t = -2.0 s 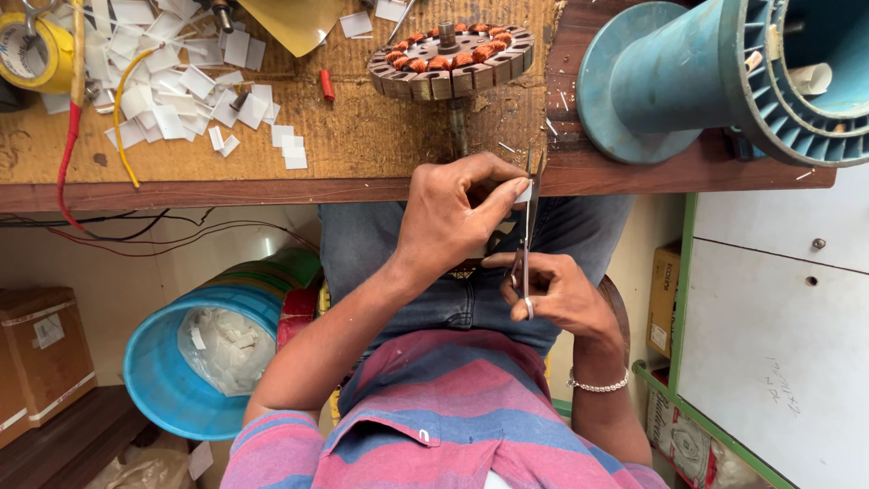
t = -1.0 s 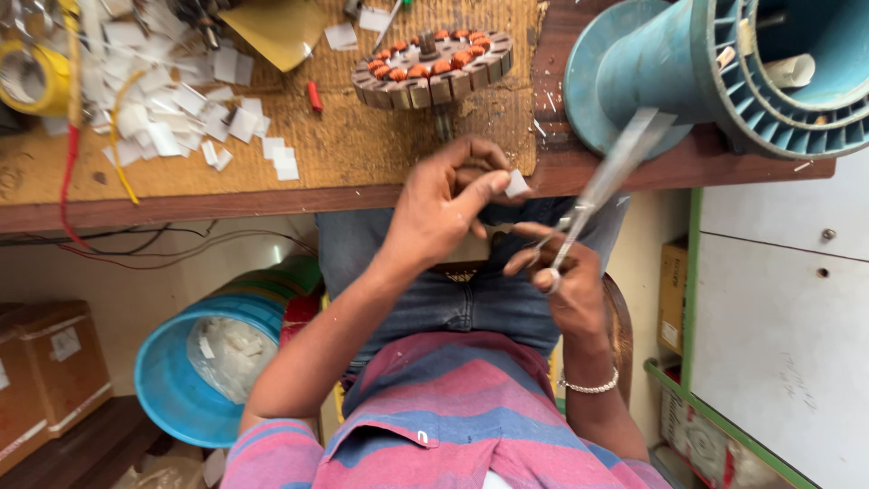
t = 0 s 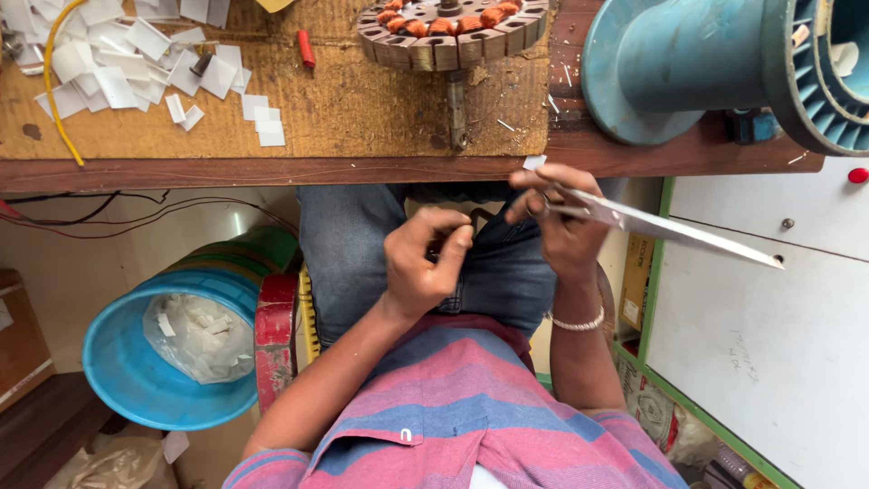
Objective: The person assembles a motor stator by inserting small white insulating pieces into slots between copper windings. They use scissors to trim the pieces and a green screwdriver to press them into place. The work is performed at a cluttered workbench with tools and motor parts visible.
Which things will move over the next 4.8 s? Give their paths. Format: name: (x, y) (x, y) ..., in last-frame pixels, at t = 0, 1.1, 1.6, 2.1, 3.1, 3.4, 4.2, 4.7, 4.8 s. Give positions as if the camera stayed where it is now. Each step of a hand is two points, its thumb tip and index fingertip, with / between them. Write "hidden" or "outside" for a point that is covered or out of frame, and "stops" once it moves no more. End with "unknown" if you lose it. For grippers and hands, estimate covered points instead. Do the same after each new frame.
steel scissors: (638, 221) outside stops
small white insulating piece: (534, 163) (484, 198) (484, 197) (475, 202) (496, 194) (474, 199) (453, 228) (457, 209) (453, 206)
left hand: (465, 225)/(462, 218) (476, 203)/(479, 190) (475, 205)/(473, 193) (467, 211)/(469, 203) (483, 200)/(480, 185) (464, 209)/(469, 193) (451, 230)/(441, 228) (452, 216)/(448, 209) (451, 219)/(446, 211)
right hand: (533, 188)/(546, 159) (481, 205)/(493, 182) (486, 200)/(493, 191) (487, 207)/(489, 201) (496, 205)/(511, 179) (482, 190)/(490, 185) (452, 229)/(459, 210) (451, 208)/(468, 191) (447, 211)/(461, 190)

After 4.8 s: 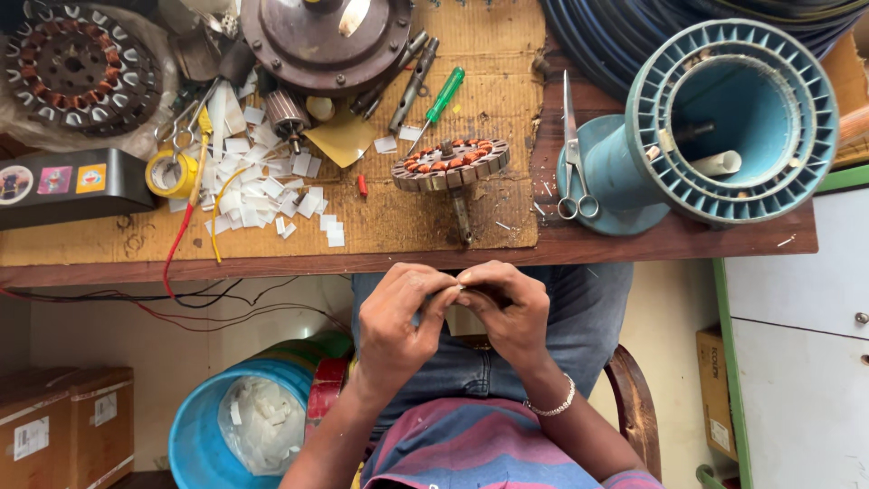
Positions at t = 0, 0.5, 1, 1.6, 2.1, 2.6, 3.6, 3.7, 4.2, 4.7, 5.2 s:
small white insulating piece: (459, 285) (468, 325) (470, 298) (540, 262) (550, 253) (491, 212) (528, 210) (532, 200) (496, 188) stops
motor stator with copper windings and shaft: (451, 166) (451, 166) (451, 166) (464, 158) (464, 173) (463, 198) (465, 207) (472, 200) (466, 192) (465, 198) (481, 198)
left hand: (454, 291)/(449, 283) (467, 336)/(467, 312) (465, 302)/(459, 297) (457, 223)/(477, 154) (471, 191)/(468, 155) (470, 206)/(460, 167) (476, 213)/(489, 177) (479, 208)/(485, 175) (473, 200)/(476, 163) (473, 203)/(476, 166) (488, 207)/(480, 175)
right hand: (459, 293)/(468, 277) (479, 315)/(479, 309) (480, 292)/(473, 293) (546, 263)/(546, 265) (553, 250)/(566, 242) (492, 206)/(502, 203) (530, 208)/(543, 200) (534, 198)/(554, 195) (500, 187)/(512, 184) (498, 191)/(502, 188) (501, 193)/(510, 190)

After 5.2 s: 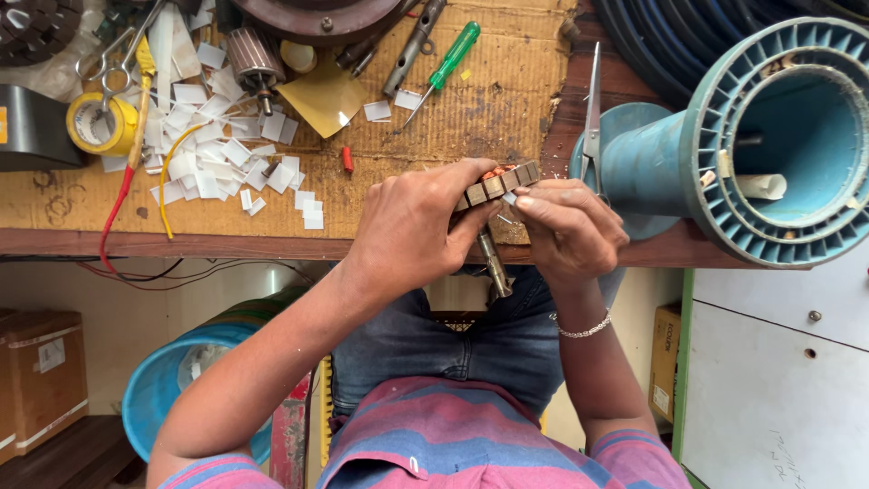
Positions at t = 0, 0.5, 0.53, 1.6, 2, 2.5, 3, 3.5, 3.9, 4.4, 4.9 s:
motor stator with copper windings and shaft: (481, 189) (486, 199) (486, 200) (480, 204) (482, 202) (485, 201) (483, 201) (477, 194) (470, 188) (468, 192) (473, 171)
left hand: (495, 211)/(490, 171) (501, 216)/(494, 167) (501, 217)/(494, 168) (492, 225)/(493, 169) (496, 221)/(496, 168) (501, 221)/(499, 168) (496, 220)/(494, 171) (487, 215)/(491, 173) (487, 213)/(487, 164) (478, 222)/(490, 170) (466, 199)/(493, 141)
right hand: (512, 196)/(525, 197) (534, 204)/(525, 197) (533, 205)/(526, 198) (527, 209)/(520, 207) (531, 206)/(518, 204) (530, 209)/(519, 204) (511, 201)/(510, 203) (517, 213)/(500, 202) (520, 201)/(497, 193) (505, 212)/(491, 209) (481, 193)/(507, 132)

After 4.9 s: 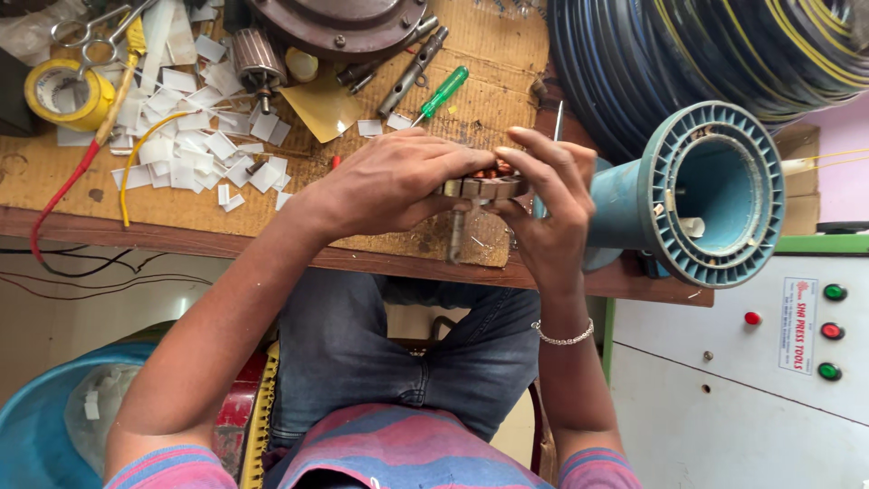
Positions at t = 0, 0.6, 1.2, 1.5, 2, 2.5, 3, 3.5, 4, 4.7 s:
motor stator with copper windings and shaft: (468, 181) (460, 183) (458, 183) (461, 174) (456, 176) (459, 177) (458, 175) (485, 169) (481, 166) (469, 170)
left hand: (456, 207)/(489, 157) (470, 217)/(456, 156) (466, 206)/(446, 169) (463, 196)/(452, 160) (463, 208)/(451, 166) (460, 206)/(452, 172) (464, 198)/(446, 169) (473, 203)/(473, 168) (490, 195)/(473, 161) (474, 205)/(469, 165)
right hand: (475, 200)/(505, 149) (463, 205)/(481, 157) (464, 204)/(477, 163) (465, 199)/(477, 158) (468, 202)/(479, 163) (467, 201)/(481, 177) (476, 199)/(481, 172) (537, 233)/(537, 228) (526, 236)/(525, 232) (498, 82)/(493, 64)

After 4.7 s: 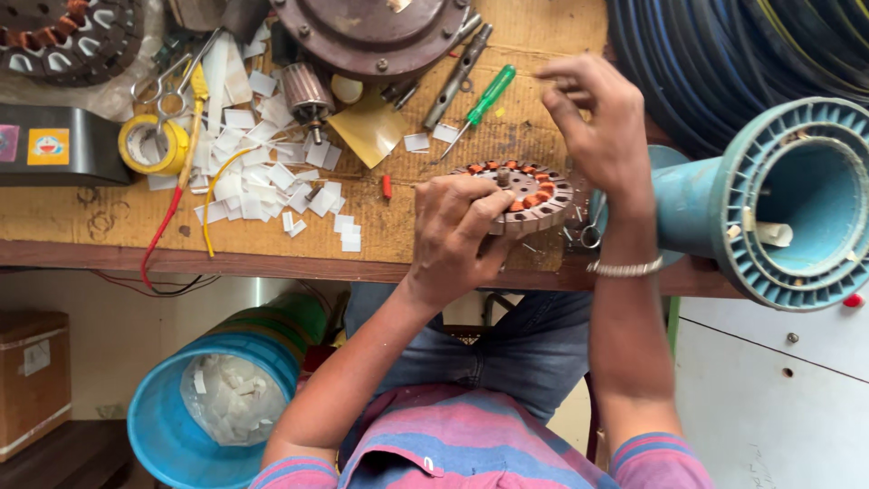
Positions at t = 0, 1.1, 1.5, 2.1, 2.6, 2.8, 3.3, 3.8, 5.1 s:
motor stator with copper windings and shaft: (511, 197) (513, 195) (510, 194) (502, 191) (493, 198) (490, 198) (487, 197) (491, 202) (507, 212)
green-handled screwdriver: (477, 114) (621, 264) (635, 241) (659, 263) (644, 248) (608, 231) (594, 242) (569, 238) (651, 293)
left hand: (517, 231)/(510, 195) (514, 228)/(501, 203) (536, 237)/(514, 202) (517, 219)/(499, 191) (514, 223)/(497, 204) (508, 221)/(497, 201) (510, 223)/(497, 200) (511, 225)/(495, 206) (505, 241)/(507, 210)
right hand: (545, 90)/(539, 71) (630, 264)/(750, 242) (635, 245)/(774, 250) (660, 260)/(796, 259) (635, 251)/(760, 241) (593, 232)/(693, 216) (573, 242)/(660, 237) (543, 233)/(612, 208) (661, 323)/(652, 278)

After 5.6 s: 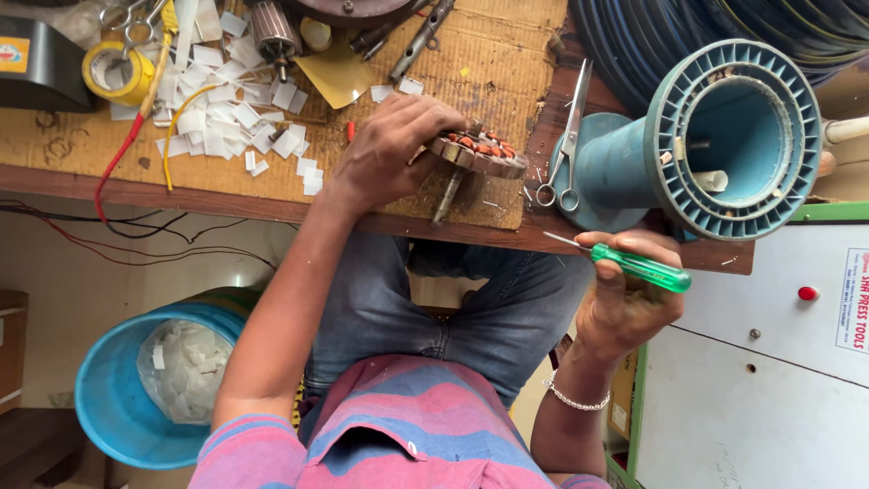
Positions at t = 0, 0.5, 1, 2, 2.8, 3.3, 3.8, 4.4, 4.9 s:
motor stator with copper windings and shaft: (470, 149) (470, 136) (456, 133) (453, 118) (447, 123) (474, 203) (473, 163) (468, 149) (461, 152)
green-handled screwdriver: (616, 258) (604, 216) (555, 136) (579, 170) (566, 207) (570, 213) (577, 203) (582, 170) (554, 164)
left hand: (450, 151)/(466, 120) (450, 145)/(467, 116) (458, 139)/(471, 102) (414, 53)/(429, 52) (433, 140)/(424, 100) (471, 225)/(490, 178) (473, 185)/(478, 139) (469, 169)/(468, 135) (469, 170)/(466, 135)
right hand: (596, 264)/(620, 242) (590, 225)/(680, 191) (543, 136)/(629, 89) (571, 173)/(628, 141) (566, 210)/(598, 179) (567, 218)/(598, 181) (579, 205)/(610, 167) (576, 172)/(629, 144) (545, 165)/(591, 135)

